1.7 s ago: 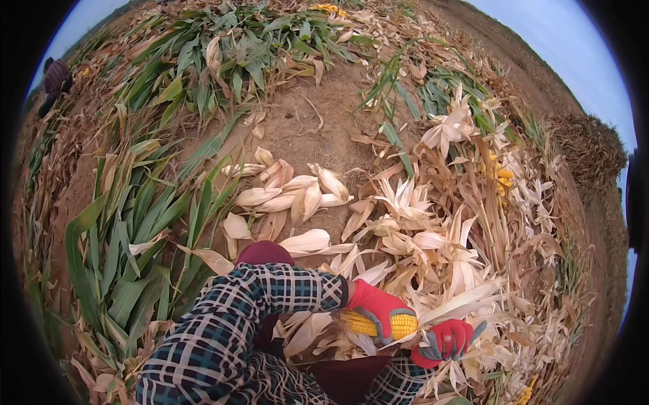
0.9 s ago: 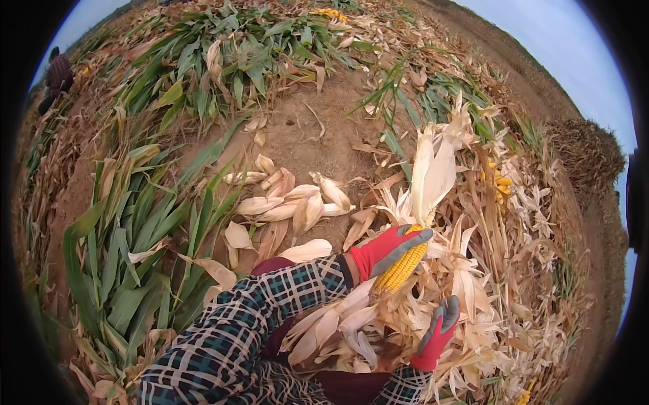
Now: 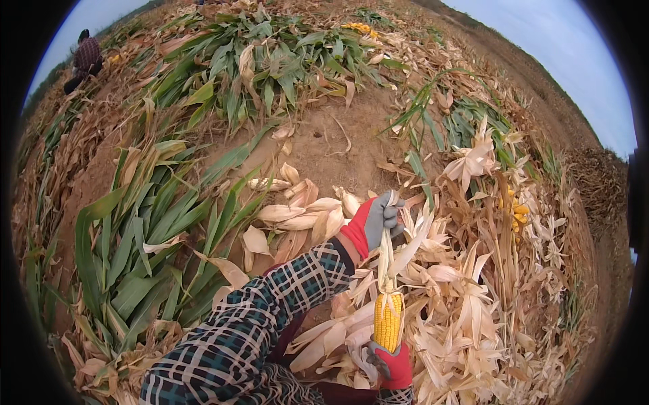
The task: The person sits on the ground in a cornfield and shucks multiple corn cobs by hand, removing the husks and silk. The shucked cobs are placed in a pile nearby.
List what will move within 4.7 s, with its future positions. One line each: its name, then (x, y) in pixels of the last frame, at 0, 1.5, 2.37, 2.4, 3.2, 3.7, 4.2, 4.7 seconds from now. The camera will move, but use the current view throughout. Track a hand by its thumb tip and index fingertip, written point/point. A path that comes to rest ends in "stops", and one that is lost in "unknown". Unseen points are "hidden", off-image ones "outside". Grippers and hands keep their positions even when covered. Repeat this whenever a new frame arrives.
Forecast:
yellow corn cob: (388, 326) (423, 345) (421, 335) (420, 336) (416, 353) (437, 302) (435, 290) (426, 338)
pale corn husk bunch: (398, 248) hidden (489, 338) (489, 341) (493, 366) hidden hidden hidden
left hand: (394, 192)/(398, 203) (413, 359)/(416, 345) (423, 338)/(413, 352) (422, 339)/(412, 354) (403, 371)/(412, 363) (429, 314)/(440, 322) (436, 283)/(438, 305) (426, 318)/(421, 320)
right hand: (375, 347)/(376, 338) (479, 335)/(466, 332) (470, 328)/(471, 322) (470, 328)/(470, 322) (491, 356)/(468, 362) (478, 339)/(461, 346) (454, 318)/(470, 317) (430, 338)/(427, 324)

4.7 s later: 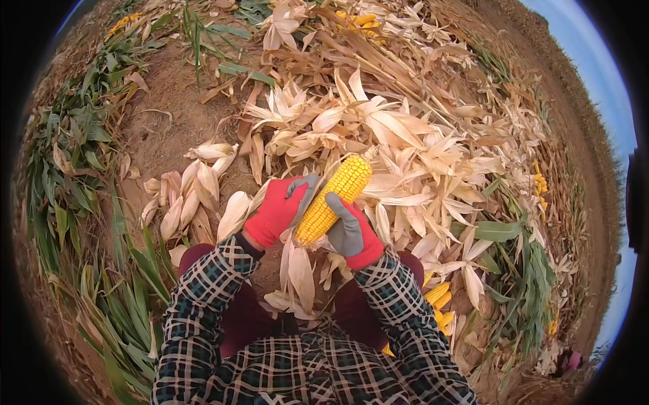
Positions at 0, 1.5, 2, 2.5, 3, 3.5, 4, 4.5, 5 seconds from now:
ear of corn with pale husk: (257, 154) (257, 154) (257, 154) (257, 154) (247, 154) (240, 141) (331, 212) (310, 253) (324, 225)
left hand: (309, 184)/(313, 189) (212, 265)/(215, 265) (263, 192)/(253, 195) (264, 188)/(257, 189) (252, 166)/(253, 176) (224, 190)/(224, 214) (314, 250)/(314, 262) (329, 281)/(327, 283) (315, 247)/(313, 240)
right hand: (334, 197)/(321, 187) (424, 197)/(396, 185) (390, 204)/(361, 191) (407, 212)/(383, 205) (408, 214)/(384, 208) (385, 177)/(351, 178) (367, 156)/(347, 157) (284, 233)/(288, 212) (348, 173)/(339, 182)

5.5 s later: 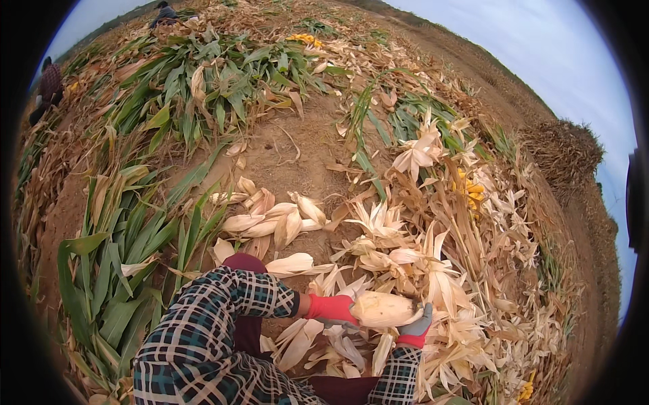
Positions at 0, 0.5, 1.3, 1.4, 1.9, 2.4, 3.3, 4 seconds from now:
ear of corn with pale husk: (386, 310) (397, 283) (426, 279) (439, 282) (469, 295) (361, 303) (387, 272) (379, 276)
tan outer corn husk: hidden (389, 248) (398, 235) (403, 241) (405, 247) hidden hidden hidden
left hand: (358, 327)/(346, 327) (373, 280)/(372, 280) (373, 256)/(360, 268) (379, 260)/(366, 272) (389, 230)/(386, 215) (378, 278)/(383, 291) (369, 291)/(380, 255) (356, 278)/(383, 255)
right hand: (431, 304)/(416, 294) (421, 293)/(412, 281) (415, 283)/(405, 271) (423, 291)/(418, 279) (450, 310)/(455, 291) (392, 307)/(400, 279) (410, 286)/(418, 272) (416, 293)/(416, 283)

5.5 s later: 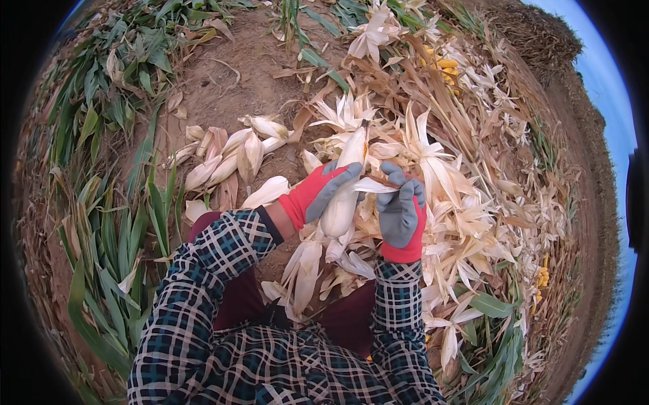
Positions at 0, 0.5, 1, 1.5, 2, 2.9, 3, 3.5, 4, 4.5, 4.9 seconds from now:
ear of corn with pale husk: (346, 182) (259, 102) (338, 162) (348, 173) (364, 192) (360, 183) (357, 178) (283, 116) (328, 156) (395, 186) (433, 194)
left hand: (358, 168)/(362, 177) (242, 75)/(260, 80) (333, 132)/(354, 126) (359, 186)/(357, 156) (359, 214)/(363, 173) (365, 187)/(373, 158) (362, 174)/(371, 159) (266, 81)/(282, 89) (329, 122)/(342, 127) (363, 204)/(361, 189) (370, 227)/(359, 237)
right hand: (413, 181)/(399, 175) (296, 265)/(297, 260) (342, 208)/(343, 183) (340, 212)/(355, 187) (381, 194)/(394, 174) (412, 199)/(402, 185) (400, 195)/(394, 194) (291, 289)/(295, 286) (379, 200)/(369, 193) (374, 203)/(386, 181) (424, 197)/(420, 180)

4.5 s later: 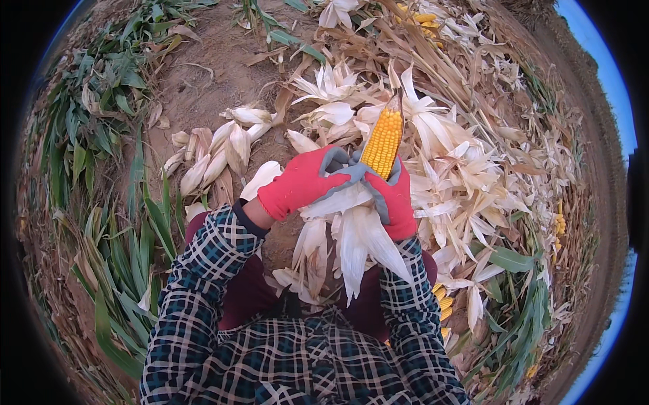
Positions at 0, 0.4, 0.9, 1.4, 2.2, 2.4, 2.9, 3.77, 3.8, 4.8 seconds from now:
ear of corn with pale husk: (380, 148) (424, 150) (445, 157) (343, 159) (326, 150) (333, 151) (347, 159) (350, 156) (347, 155) (256, 98)
left hand: (350, 174)/(345, 158) (360, 197)/(351, 210) (339, 170)/(338, 156) (354, 168)/(348, 162) (328, 167)/(331, 126) (329, 168)/(333, 126) (344, 188)/(346, 142) (350, 187)/(350, 138) (349, 184)/(351, 139) (272, 99)/(265, 78)
right hand: (361, 170)/(370, 144) (413, 155)/(408, 136) (428, 158)/(439, 144) (334, 184)/(361, 149) (377, 155)/(372, 143) (391, 153)/(370, 148) (393, 150)/(374, 153) (408, 154)/(387, 150) (411, 155)/(391, 152) (377, 158)/(388, 134)

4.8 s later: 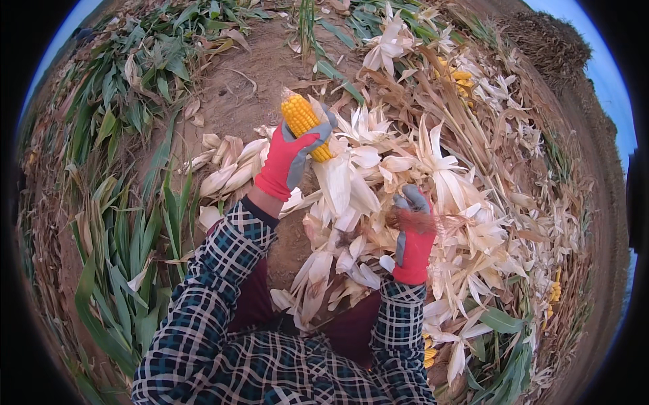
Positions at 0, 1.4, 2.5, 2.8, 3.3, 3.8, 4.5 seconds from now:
ear of corn with pale husk: (307, 128) (338, 159) (400, 230) (386, 226) (388, 225) (390, 206) (382, 203)
left hand: (323, 133)/(319, 111) (349, 156)/(350, 151) (368, 249)/(405, 232) (388, 254)/(393, 222) (376, 250)/(368, 223) (382, 240)/(377, 212) (380, 232)/(382, 214)
right hand: (400, 207)/(413, 187) (346, 210)/(356, 181) (436, 203)/(410, 183) (422, 202)/(401, 184) (443, 209)/(425, 188) (421, 202)/(413, 176) (397, 195)/(390, 181)

